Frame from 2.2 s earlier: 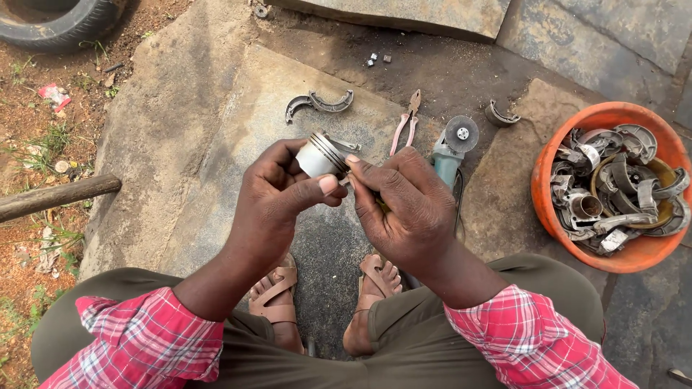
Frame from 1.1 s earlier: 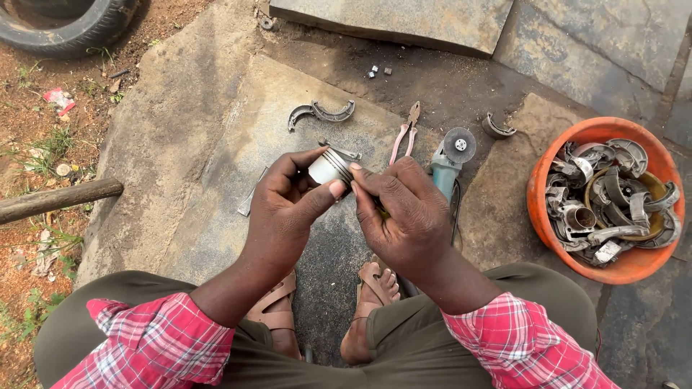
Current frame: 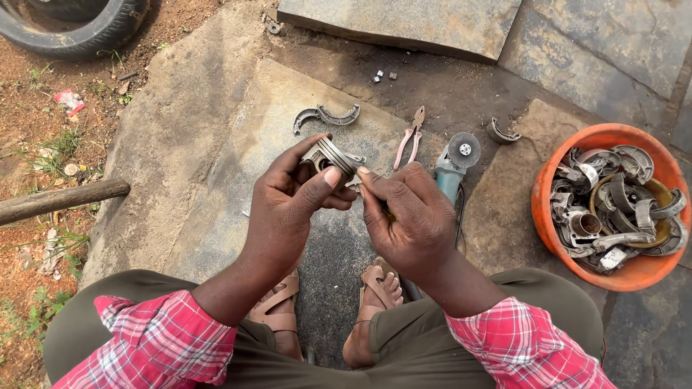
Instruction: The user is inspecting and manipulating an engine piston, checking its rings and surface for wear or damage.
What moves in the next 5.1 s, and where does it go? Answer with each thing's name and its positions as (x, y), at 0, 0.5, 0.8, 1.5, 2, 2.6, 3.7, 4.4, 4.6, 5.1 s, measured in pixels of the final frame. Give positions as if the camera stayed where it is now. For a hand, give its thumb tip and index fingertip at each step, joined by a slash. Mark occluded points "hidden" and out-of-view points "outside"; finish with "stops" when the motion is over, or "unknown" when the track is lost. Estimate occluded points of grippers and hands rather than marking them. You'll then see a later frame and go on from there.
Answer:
silver engine piston: (332, 161) (337, 168) (331, 167) (341, 179) (339, 174) (329, 164) (333, 164) (340, 170) (335, 165) (332, 164)
yellow-handled screwdriver: hidden hidden (385, 215) (385, 216) (408, 289) (383, 216) stops
left hand: (334, 177)/(331, 140) (334, 181)/(337, 151) (335, 179)/(336, 148) (355, 203)/(332, 159) (346, 198)/(331, 162) (325, 172)/(322, 156) (345, 186)/(330, 152) (345, 184)/(339, 156) (332, 177)/(335, 157) (327, 176)/(325, 155)

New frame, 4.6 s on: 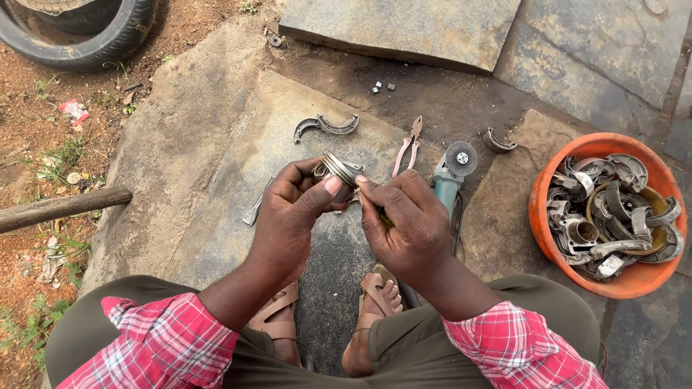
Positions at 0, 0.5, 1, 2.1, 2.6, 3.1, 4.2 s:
silver engine piston: (336, 173) (333, 172) (340, 174) (335, 172) (343, 176) (349, 185) (344, 179)
left hand: (333, 184)/(336, 165) (328, 183)/(326, 163) (333, 182)/(330, 163) (356, 202)/(322, 156) (345, 191)/(338, 167) (343, 188)/(350, 180) (352, 199)/(343, 159)

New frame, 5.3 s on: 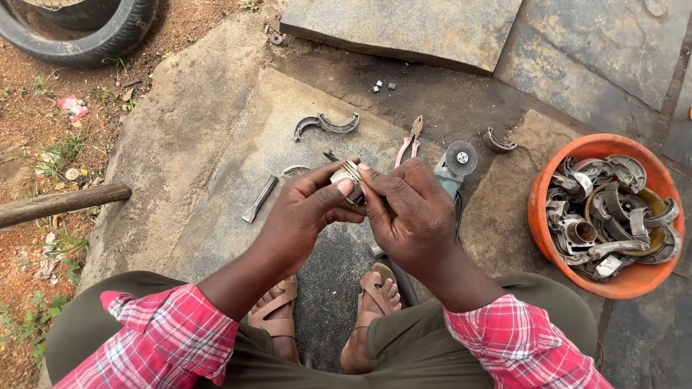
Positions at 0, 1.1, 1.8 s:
left hand: (341, 177)/(356, 163) (340, 184)/(355, 175) (358, 197)/(363, 186)

